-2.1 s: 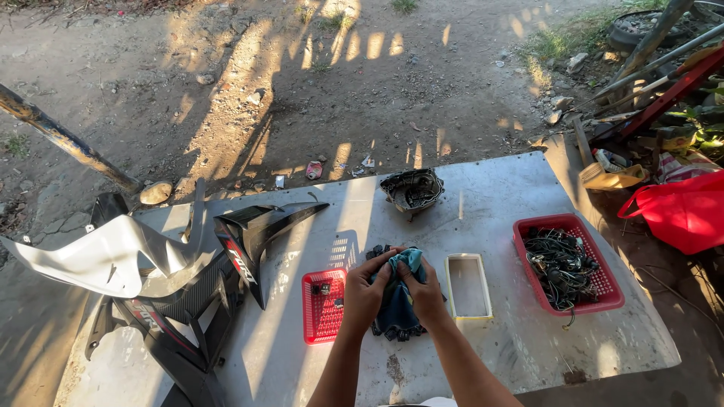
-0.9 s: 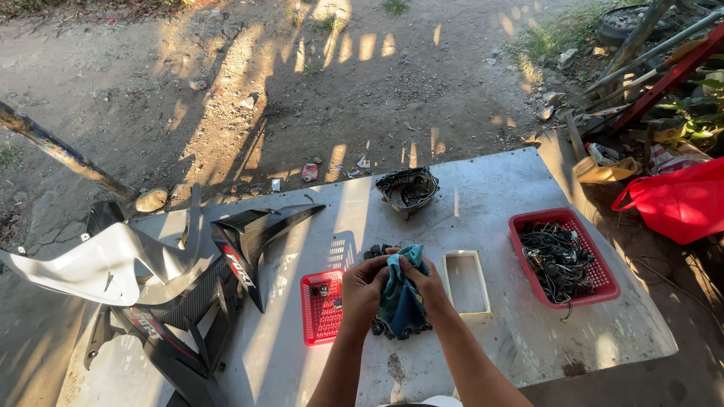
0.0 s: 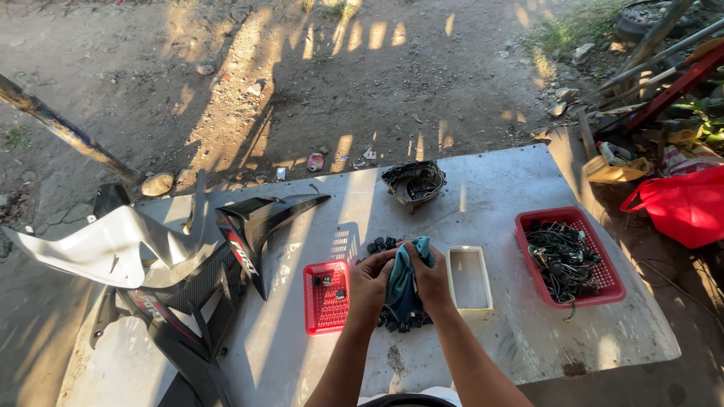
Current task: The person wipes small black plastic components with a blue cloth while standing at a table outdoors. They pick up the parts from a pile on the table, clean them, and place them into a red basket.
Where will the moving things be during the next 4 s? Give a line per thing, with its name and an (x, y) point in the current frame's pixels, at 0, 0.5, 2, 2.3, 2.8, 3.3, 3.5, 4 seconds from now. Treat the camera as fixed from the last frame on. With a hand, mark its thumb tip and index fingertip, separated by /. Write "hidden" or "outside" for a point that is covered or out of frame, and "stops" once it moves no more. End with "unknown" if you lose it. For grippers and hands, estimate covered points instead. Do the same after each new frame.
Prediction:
blue cloth: (405, 275) (399, 278) (404, 281) (409, 281) (424, 287) (436, 280) (429, 289) (413, 283)
left hand: (396, 260)/(398, 250) (384, 261)/(388, 250) (387, 264)/(392, 256) (392, 266)/(396, 257) (408, 267)/(411, 256) (419, 267)/(420, 258) (414, 274)/(415, 262) (397, 273)/(398, 263)
right hand: (406, 241)/(400, 247) (394, 255)/(406, 245) (404, 268)/(408, 264) (407, 268)/(410, 263) (415, 282)/(416, 255) (433, 267)/(433, 258) (431, 286)/(424, 265) (415, 273)/(412, 264)

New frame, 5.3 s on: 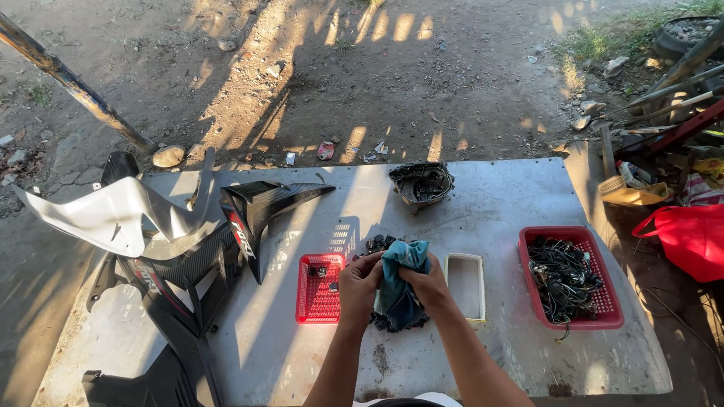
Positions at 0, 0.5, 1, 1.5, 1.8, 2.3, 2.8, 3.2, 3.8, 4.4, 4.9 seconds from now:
blue cloth: (399, 279) (401, 279) (406, 275) (402, 278) (403, 277) (404, 281) (409, 286) (418, 289) (407, 294) (383, 292) (382, 291)
left hand: (385, 261)/(386, 252) (388, 260)/(388, 252) (395, 261)/(395, 252) (390, 261)/(392, 253) (391, 260)/(391, 252) (391, 261)/(393, 252) (399, 264)/(399, 258) (401, 274)/(406, 270) (385, 276)/(400, 281) (362, 267)/(375, 288) (359, 262)/(374, 280)
right hand: (396, 265)/(404, 251) (391, 265)/(404, 243) (410, 262)/(413, 248) (399, 264)/(403, 252) (397, 267)/(402, 249) (400, 267)/(406, 254) (399, 274)/(407, 257) (415, 279)/(418, 272) (393, 291)/(400, 271) (371, 292)/(373, 264) (366, 284)/(371, 258)

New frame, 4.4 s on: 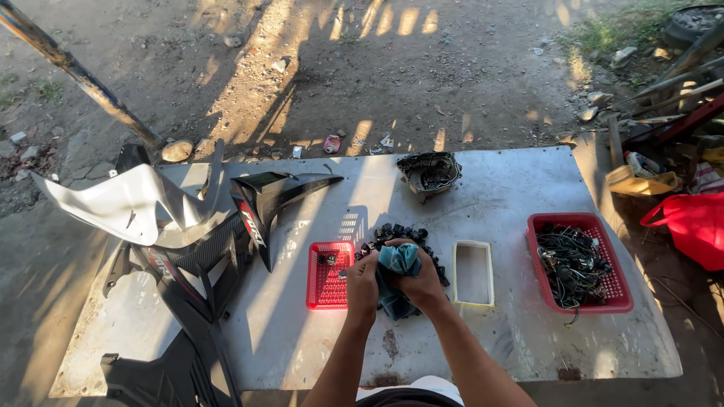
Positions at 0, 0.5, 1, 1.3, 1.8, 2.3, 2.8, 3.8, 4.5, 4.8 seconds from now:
blue cloth: (395, 272) (394, 271) (390, 268) (387, 266) (380, 263) (391, 262) (399, 267) (415, 264) (414, 263) (408, 265)
small black plastic component: hidden hidden hidden hidden (355, 258) (364, 261) (371, 253) hidden hidden hidden
left hand: (374, 248)/(388, 268) (372, 243)/(387, 260) (370, 244)/(384, 251) (367, 244)/(376, 262) (364, 258)/(377, 239) (379, 262)/(383, 243) (380, 253)/(376, 236) (398, 246)/(401, 236) (404, 242)/(413, 239) (391, 240)/(396, 237)
right hand: (383, 272)/(385, 245) (378, 264)/(383, 239) (387, 251)/(391, 231) (385, 256)/(391, 242) (372, 254)/(375, 235) (387, 243)/(388, 234) (395, 249)/(401, 244) (410, 251)/(415, 252) (405, 242)/(411, 237) (394, 250)/(398, 243)

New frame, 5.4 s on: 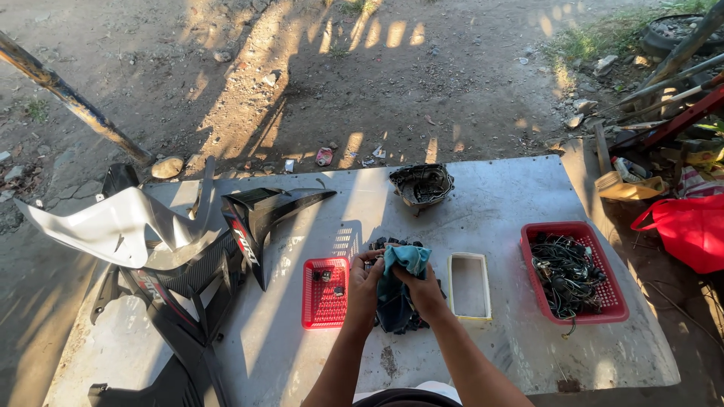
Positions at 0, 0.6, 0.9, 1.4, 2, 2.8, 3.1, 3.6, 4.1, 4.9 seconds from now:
blue cloth: (398, 280) (401, 275) (405, 266) (402, 261) (405, 266) (410, 273) (418, 269) (416, 268) (392, 271) (385, 272)
small black plastic component: (371, 263) (374, 262) (371, 251) (377, 256) (383, 262) (390, 268) (401, 266) (396, 267) (371, 271) (354, 274)
left hand: (376, 260)/(375, 251) (380, 260)/(380, 251) (365, 250)/(368, 239) (381, 253)/(383, 240) (398, 263)/(390, 252) (404, 270)/(396, 254) (417, 271)/(402, 251) (415, 274)/(402, 251) (386, 280)/(377, 259) (369, 277)/(361, 264)
right hand: (389, 261)/(392, 253) (400, 252)/(411, 247) (421, 242)/(428, 240) (398, 247)/(402, 241) (401, 252)/(399, 247) (406, 257)/(405, 248) (413, 258)/(418, 246) (410, 257)/(414, 246) (387, 261)/(393, 253) (381, 258)/(394, 248)

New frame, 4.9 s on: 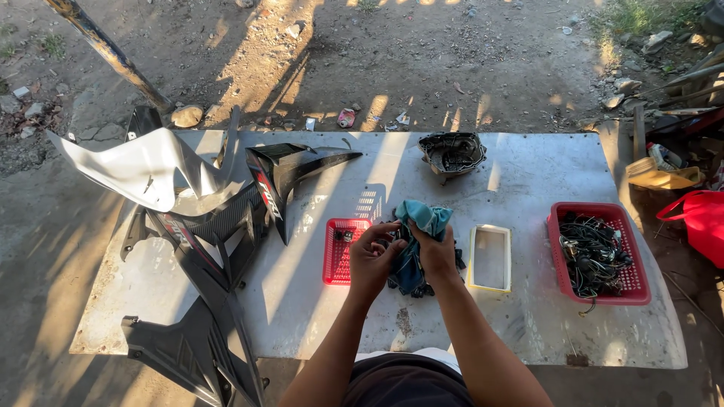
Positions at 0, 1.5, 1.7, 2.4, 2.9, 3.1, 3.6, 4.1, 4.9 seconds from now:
blue cloth: (415, 239) (419, 232) (417, 234) (418, 235) (426, 231) (430, 229) (414, 229) (426, 231) (416, 237)
small black plastic component: (391, 236) (397, 230) (394, 230) (394, 232) (406, 225) (408, 213) (406, 213) (405, 214) (395, 225)
left hand: (407, 241)/(398, 227) (412, 233)/(408, 213) (410, 234)/(405, 213) (410, 238)/(405, 217) (411, 232)/(415, 209) (408, 221)/(409, 204) (405, 221)/(403, 208) (411, 225)/(403, 199) (412, 230)/(401, 202)
right hand: (413, 225)/(426, 216) (411, 218)/(417, 208) (409, 220)/(413, 212) (409, 223)/(414, 213) (425, 211)/(427, 204) (443, 202)/(430, 195) (407, 214)/(423, 209) (434, 208)/(425, 197) (406, 225)/(422, 208)

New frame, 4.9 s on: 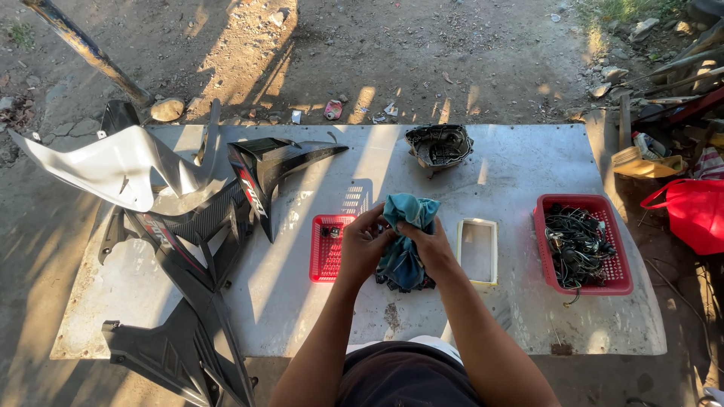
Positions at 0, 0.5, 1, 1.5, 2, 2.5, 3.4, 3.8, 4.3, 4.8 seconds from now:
blue cloth: (406, 235) (412, 232) (414, 229) (413, 228) (411, 229) (406, 235) (404, 237) (400, 240) (396, 243) (394, 250)
left hand: (401, 229)/(390, 202) (407, 233)/(399, 204) (408, 236)/(401, 206) (406, 233)/(400, 203) (397, 232)/(396, 201) (397, 234)/(396, 207) (398, 235)/(390, 206) (398, 236)/(385, 211) (391, 227)/(385, 209) (383, 220)/(381, 215)
right hand: (395, 223)/(412, 206) (416, 215)/(422, 199) (406, 221)/(418, 201) (404, 219)/(416, 202) (404, 220)/(412, 201) (399, 220)/(404, 203) (403, 220)/(406, 205) (393, 229)/(399, 212) (395, 225)/(392, 217) (401, 222)/(392, 212)

